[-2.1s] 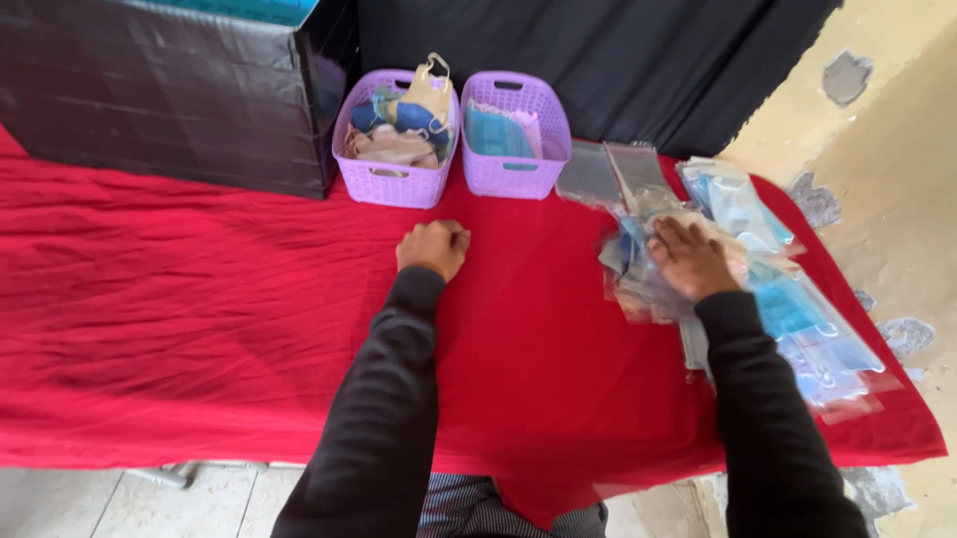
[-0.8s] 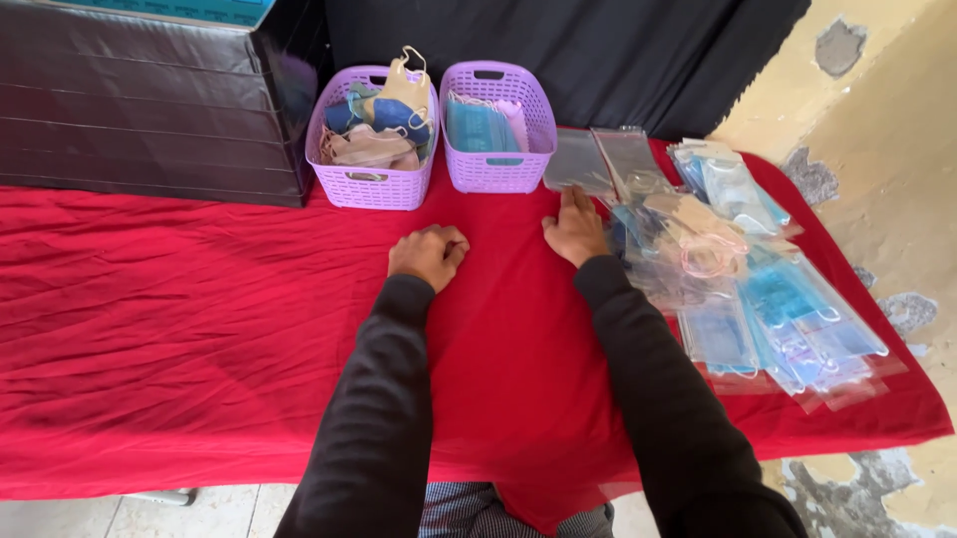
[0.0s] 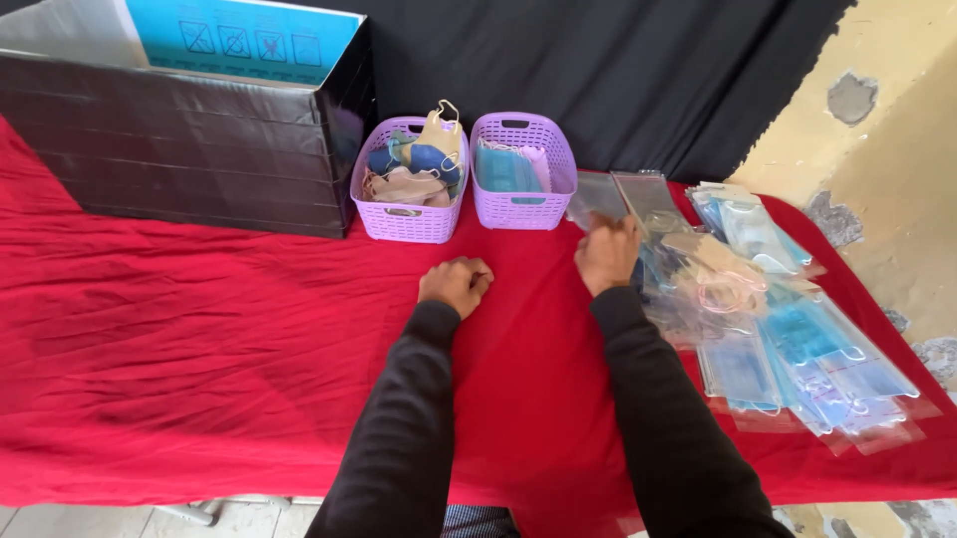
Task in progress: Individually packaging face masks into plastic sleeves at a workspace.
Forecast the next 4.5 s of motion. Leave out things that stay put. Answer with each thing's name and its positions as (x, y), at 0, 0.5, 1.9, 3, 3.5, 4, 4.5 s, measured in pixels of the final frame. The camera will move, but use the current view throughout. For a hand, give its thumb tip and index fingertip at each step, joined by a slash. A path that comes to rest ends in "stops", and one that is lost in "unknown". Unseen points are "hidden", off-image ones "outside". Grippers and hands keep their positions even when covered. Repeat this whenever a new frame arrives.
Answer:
clear plastic sleeve: (597, 202) (532, 242) (494, 301) (505, 288) (472, 244) (506, 242) (517, 253)
white folded face mask: (405, 187) (405, 187) (405, 187) (404, 134) (547, 188) (555, 300) (555, 300)
left hand: (487, 278)/(489, 277) (503, 250)/(488, 215) (495, 293)/(488, 291) (507, 286)/(504, 276) (442, 228)/(435, 217) (476, 234)/(466, 215) (477, 230)/(479, 224)
right hand: (584, 241)/(591, 220) (572, 211)/(575, 208) (422, 195)/(419, 200) (425, 137)/(421, 140) (583, 187)/(590, 159) (521, 254)/(547, 206) (553, 245)/(565, 231)

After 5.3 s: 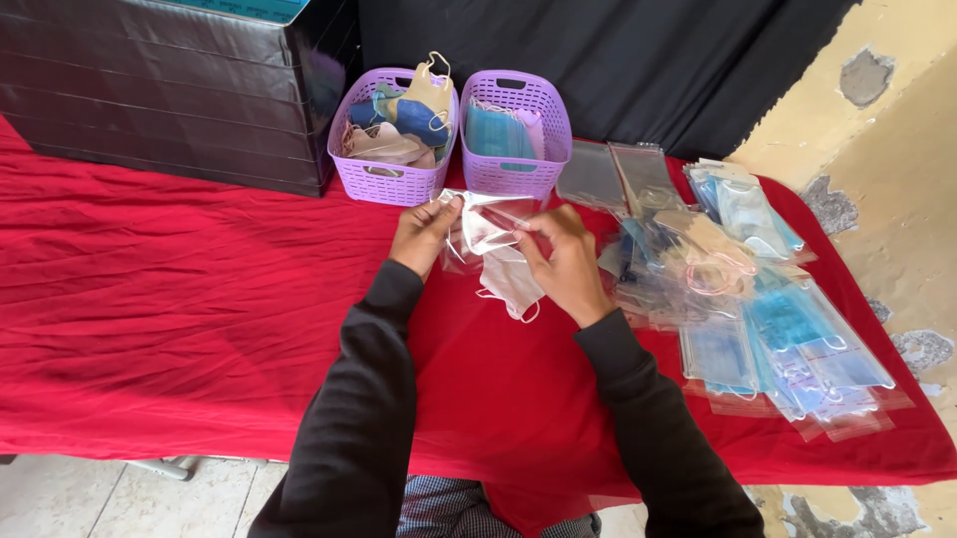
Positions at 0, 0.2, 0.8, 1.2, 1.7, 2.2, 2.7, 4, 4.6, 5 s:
clear plastic sleeve: (490, 229) (487, 228) (490, 241) (489, 235) (492, 230) (465, 225) (466, 230) (449, 218) (441, 215) (451, 210)
white folded face mask: (510, 278) (510, 278) (510, 278) (510, 278) (510, 278) (510, 278) (510, 278) (510, 278) (529, 251) (515, 269)
left hand: (465, 199)/(469, 208) (458, 195)/(470, 203) (459, 204)/(457, 231) (450, 200)/(453, 224) (464, 221)/(453, 159) (409, 188)/(420, 166) (424, 190)/(421, 161) (428, 185)/(416, 159) (408, 181)/(395, 158) (428, 196)/(410, 157)
right hand: (518, 234)/(522, 232) (508, 245)/(499, 235) (505, 238)/(483, 223) (517, 229)/(489, 209) (541, 220)/(504, 184) (493, 263)/(455, 242) (485, 259)/(462, 234) (536, 237)/(510, 227) (536, 241)/(535, 231) (508, 254)/(514, 217)

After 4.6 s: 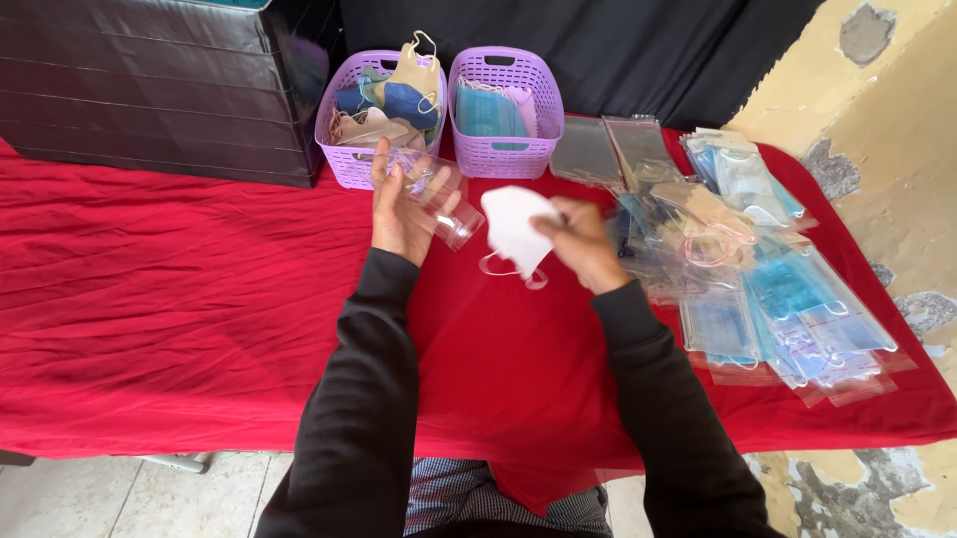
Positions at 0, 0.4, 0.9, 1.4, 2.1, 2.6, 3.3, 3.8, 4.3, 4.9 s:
clear plastic sleeve: (434, 197) (444, 192) (461, 195) (479, 197) (479, 184) (482, 182) (478, 184) (474, 180) (470, 172) (474, 171)
white folded face mask: (517, 227) (500, 245) (508, 234) (497, 241) (502, 239) (491, 222) (491, 204) (483, 189) (474, 180) (482, 177)
left hand: (398, 164)/(384, 141) (419, 178)/(399, 140) (439, 202)/(435, 143) (437, 204)/(443, 139) (492, 211)/(501, 180) (477, 201)/(481, 182) (462, 190)/(475, 176) (456, 182)/(465, 160) (424, 167)/(461, 153) (448, 175)/(487, 170)
right hand: (531, 220)/(530, 209) (503, 233)/(507, 196) (514, 215)/(519, 211) (497, 224)/(503, 216) (506, 216)/(517, 229) (514, 211)/(523, 228) (521, 205)/(528, 203) (514, 216)/(516, 192) (523, 219)/(514, 181) (533, 224)/(517, 178)

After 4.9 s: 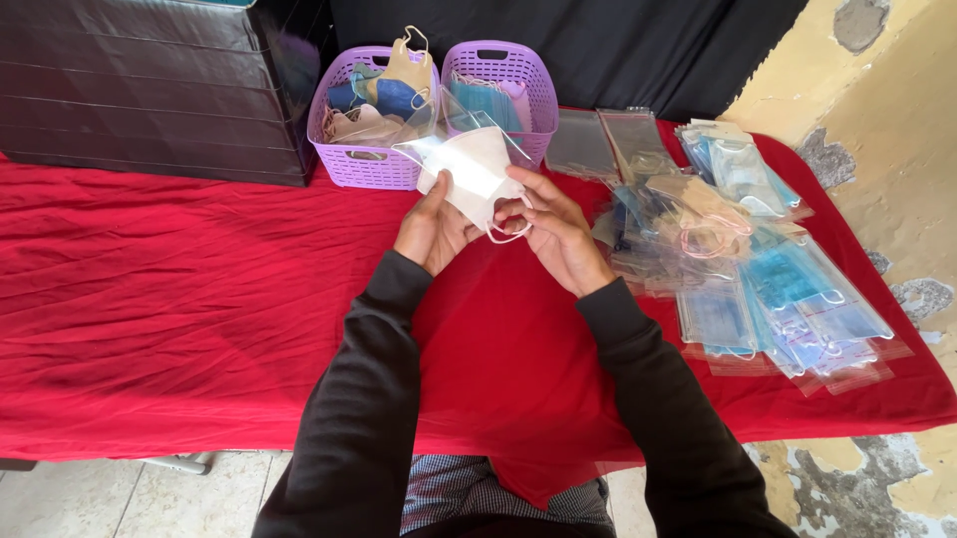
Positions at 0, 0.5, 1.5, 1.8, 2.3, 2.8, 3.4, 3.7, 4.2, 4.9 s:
clear plastic sleeve: (467, 166) (480, 177) (479, 221) (471, 224) (473, 225) (474, 208) (501, 158) (501, 170) (489, 213) (470, 248)
white folded face mask: (471, 172) (488, 183) (485, 222) (468, 227) (469, 225) (468, 213) (499, 160) (496, 170) (484, 213) (461, 252)
left hand: (440, 170)/(480, 165) (424, 161)/(446, 141) (447, 176)/(451, 169) (473, 206)/(450, 153) (467, 209)/(445, 156) (448, 172)/(423, 138) (479, 192)/(491, 195) (495, 200)/(501, 207) (447, 179)/(442, 152) (489, 213)/(487, 203)
right hand: (527, 218)/(510, 172) (527, 202)/(516, 176) (509, 213)/(504, 211) (495, 237)/(484, 217) (498, 239)/(485, 215) (500, 239)/(483, 208) (526, 214)/(518, 161) (531, 215)/(520, 165) (514, 221)/(503, 200) (484, 257)/(465, 235)

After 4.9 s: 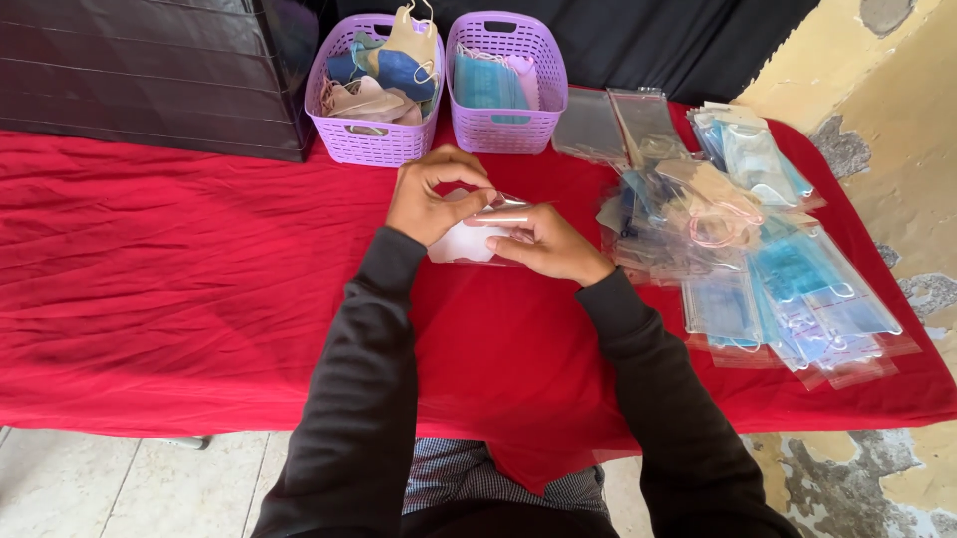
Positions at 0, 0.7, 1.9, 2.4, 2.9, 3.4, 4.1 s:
clear plastic sleeve: (476, 232) (532, 142) (489, 231) (490, 203) (482, 178) (473, 169) (508, 177)
white folded face mask: (467, 236) (520, 134) (478, 235) (481, 202) (471, 177) (466, 168) (500, 175)
left hand: (497, 195)/(495, 185) (505, 177)/(506, 189) (494, 190)/(499, 180) (485, 187)/(488, 178) (464, 157)/(463, 158) (451, 142)/(452, 146) (464, 154)/(470, 157)
right hand: (490, 242)/(471, 218) (540, 184)/(546, 128) (504, 231)/(482, 211) (506, 221)/(488, 192) (533, 181)/(529, 157) (520, 189)/(528, 168) (543, 177)/(546, 177)

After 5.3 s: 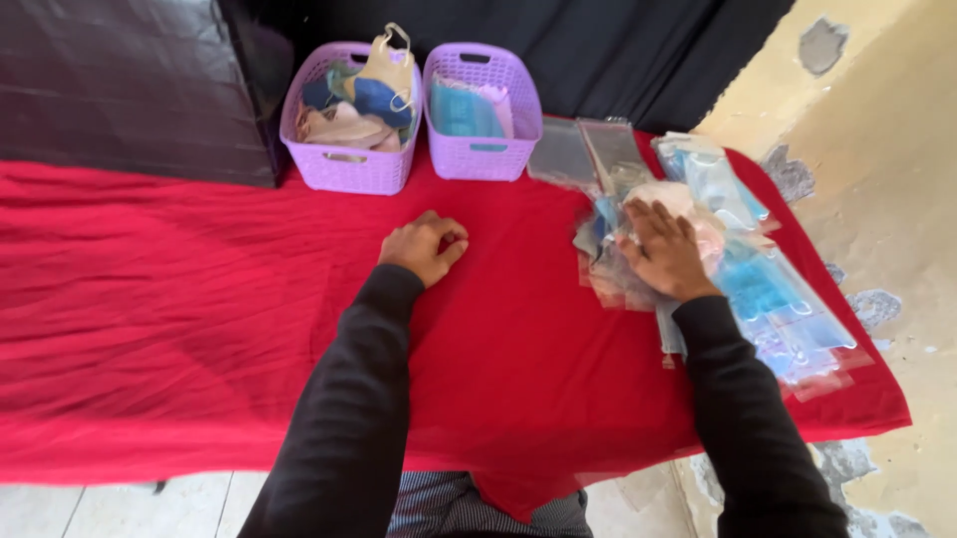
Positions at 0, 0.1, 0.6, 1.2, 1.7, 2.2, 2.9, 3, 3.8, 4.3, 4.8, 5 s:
clear plastic sleeve: (561, 152) (561, 152) (561, 152) (561, 152) (561, 152) (562, 160) (484, 222) (479, 235) (439, 243) (450, 259) (464, 249) (468, 226)
pale pink folded face mask: (344, 127) (344, 127) (344, 127) (344, 127) (344, 127) (344, 127) (344, 127) (344, 127) (344, 127) (344, 127) (380, 90) (463, 106)
left hand: (460, 246)/(463, 238) (458, 243)/(461, 237) (452, 236)/(453, 235) (445, 232)/(451, 230) (448, 235)/(451, 232) (447, 234)/(450, 235) (452, 226)/(443, 194) (450, 234)/(439, 198) (446, 258)/(442, 242) (467, 258)/(467, 250) (469, 255)/(460, 200) (455, 235)/(446, 193)
right hand: (622, 240)/(626, 207) (617, 233)/(623, 206) (550, 202)/(544, 200) (537, 199)/(547, 175) (535, 185)/(544, 178) (539, 219)/(542, 208) (529, 228)/(530, 214) (529, 234)/(524, 226) (341, 150)/(353, 166) (334, 141)/(357, 163) (407, 105)/(402, 93) (502, 99)/(501, 84)

